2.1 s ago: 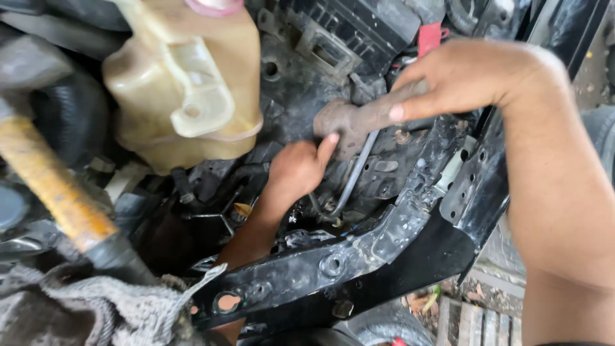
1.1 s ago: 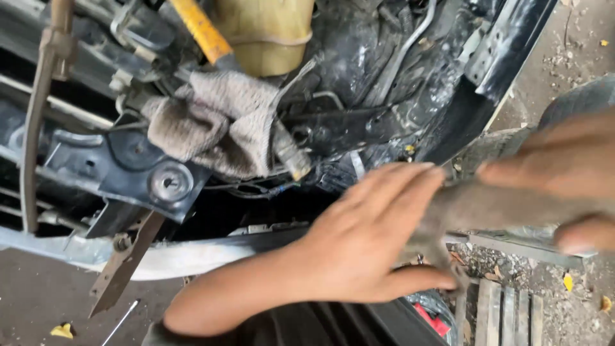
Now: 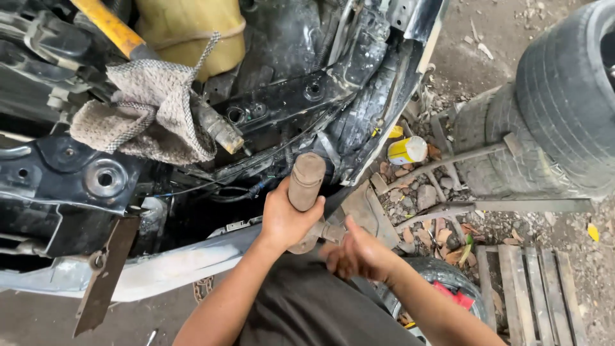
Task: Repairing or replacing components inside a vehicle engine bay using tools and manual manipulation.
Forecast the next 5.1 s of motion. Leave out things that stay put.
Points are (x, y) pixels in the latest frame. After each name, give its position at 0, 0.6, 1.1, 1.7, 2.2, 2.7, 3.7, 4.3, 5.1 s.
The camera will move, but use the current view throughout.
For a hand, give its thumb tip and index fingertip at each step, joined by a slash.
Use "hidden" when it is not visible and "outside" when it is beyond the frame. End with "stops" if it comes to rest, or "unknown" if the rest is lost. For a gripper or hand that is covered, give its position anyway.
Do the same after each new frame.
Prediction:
rusty metal screw jack: (306, 197) (303, 208) (283, 213) (291, 206) (292, 197) (296, 195) (298, 196) (294, 193) (293, 195)
left hand: (325, 196)/(310, 176) (319, 211)/(307, 189) (299, 209)/(286, 197) (302, 208)/(286, 192) (301, 202)/(284, 182) stops
right hand: (345, 221)/(330, 241) (325, 232)/(310, 245) (314, 235)/(305, 246) (318, 239)/(309, 233) (311, 231)/(305, 241) (311, 233)/(309, 215) (319, 226)/(310, 245) (315, 231)/(311, 219) (312, 226)/(304, 232)

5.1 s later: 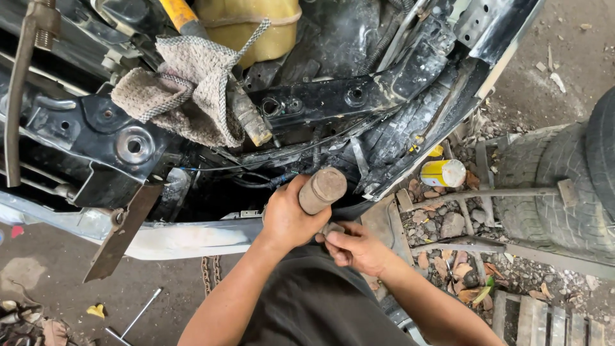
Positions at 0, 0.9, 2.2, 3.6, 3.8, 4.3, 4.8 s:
rusty metal screw jack: (317, 196) (320, 200) (472, 49) (373, 12) (372, 16) (356, 33) (361, 38)
left hand: (327, 203)/(314, 180) (327, 208)/(316, 186) (342, 191)/(333, 182) (355, 56)/(345, 35) (351, 57)/(340, 31) (343, 55)/(327, 31) (343, 48)/(337, 42)
right hand: (330, 231)/(321, 236) (329, 239)/(326, 227) outside outside outside outside (407, 55)/(416, 64)

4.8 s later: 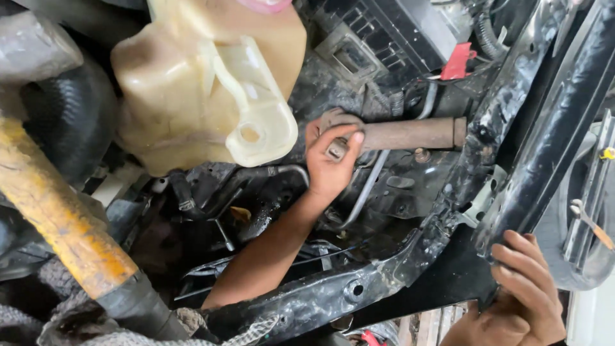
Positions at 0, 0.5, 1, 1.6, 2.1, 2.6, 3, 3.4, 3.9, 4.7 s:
rusty metal screw jack: (389, 135) (392, 137) (395, 150) (410, 153) (374, 125) (424, 144) (525, 239) (576, 197) (576, 194) outside
left hand: (360, 139)/(353, 128) (371, 152)/(345, 126) (364, 143)/(354, 126) (375, 163)/(354, 137) (325, 132)/(313, 118) (358, 153)/(350, 130) (467, 235)/(468, 183) (351, 194)/(337, 178) (336, 124)/(325, 117) (445, 237)/(458, 140)
right hand: (517, 309)/(500, 271) (497, 300)/(489, 269) (533, 318)/(502, 282) (546, 312)/(514, 281) (552, 303)/(511, 275) (538, 304)/(554, 250) (506, 281)/(587, 231) outside outside (513, 276)/(568, 201)

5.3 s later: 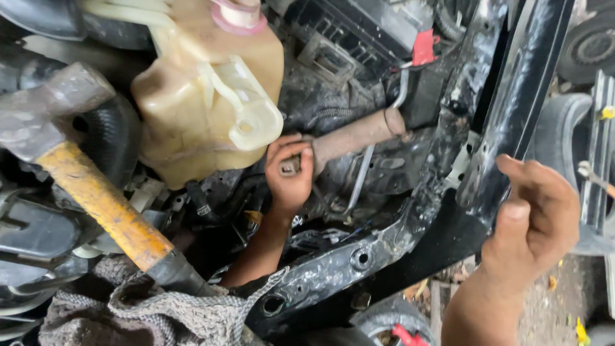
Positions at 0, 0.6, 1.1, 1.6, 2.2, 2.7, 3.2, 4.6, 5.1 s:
rusty metal screw jack: (344, 141) (358, 131) (362, 115) (370, 117) (374, 128) (382, 138) (382, 138) (338, 123) (321, 122)
left hand: (308, 152)/(307, 146) (332, 144)/(330, 141) (336, 131)/(335, 128) (341, 131)/(338, 129) (336, 175)/(314, 121) (319, 202)/(326, 183) (330, 217)/(335, 196) (363, 129)/(342, 101) (309, 173)/(306, 159)
right hand: (508, 206)/(522, 173) (507, 195)/(493, 182) (480, 188)/(472, 180) (493, 193)/(479, 186) (500, 197)/(482, 190) (522, 197)/(504, 191) (553, 193)/(526, 184) (337, 160)/(316, 98) (339, 116)/(341, 92)

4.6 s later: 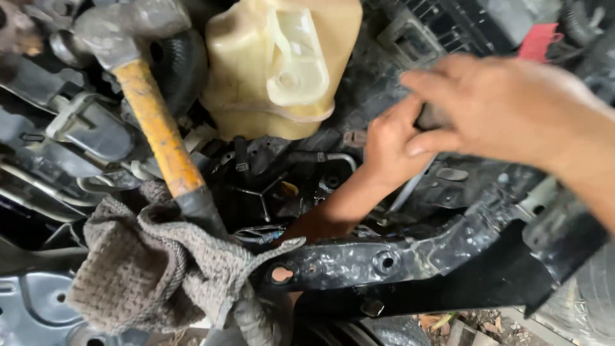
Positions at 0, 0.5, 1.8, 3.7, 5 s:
rusty metal screw jack: (423, 117) (404, 113) (413, 92) hidden hidden
yellowish plastic coolant reservoir: (281, 67) (281, 67) (281, 67) hidden (288, 18)
left hand: (447, 132)/(433, 96) (368, 164)/(371, 148) (343, 186)/(345, 163) (317, 244)/(307, 221) (301, 201)/(293, 183)
right hand: (412, 155)/(410, 82) (426, 111)/(437, 84) (439, 84)/(465, 65) unknown

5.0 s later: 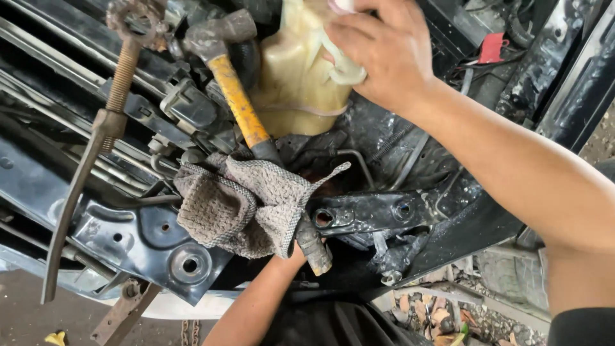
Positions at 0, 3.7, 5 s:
yellowish plastic coolant reservoir: (303, 72) (347, 69) (300, 76)
left hand: (309, 215)/(302, 201) (300, 153)/(304, 144) (326, 157)/(311, 145)
right hand: (333, 59)/(333, 27) (491, 50)/(495, 39) (357, 52)/(371, 41)

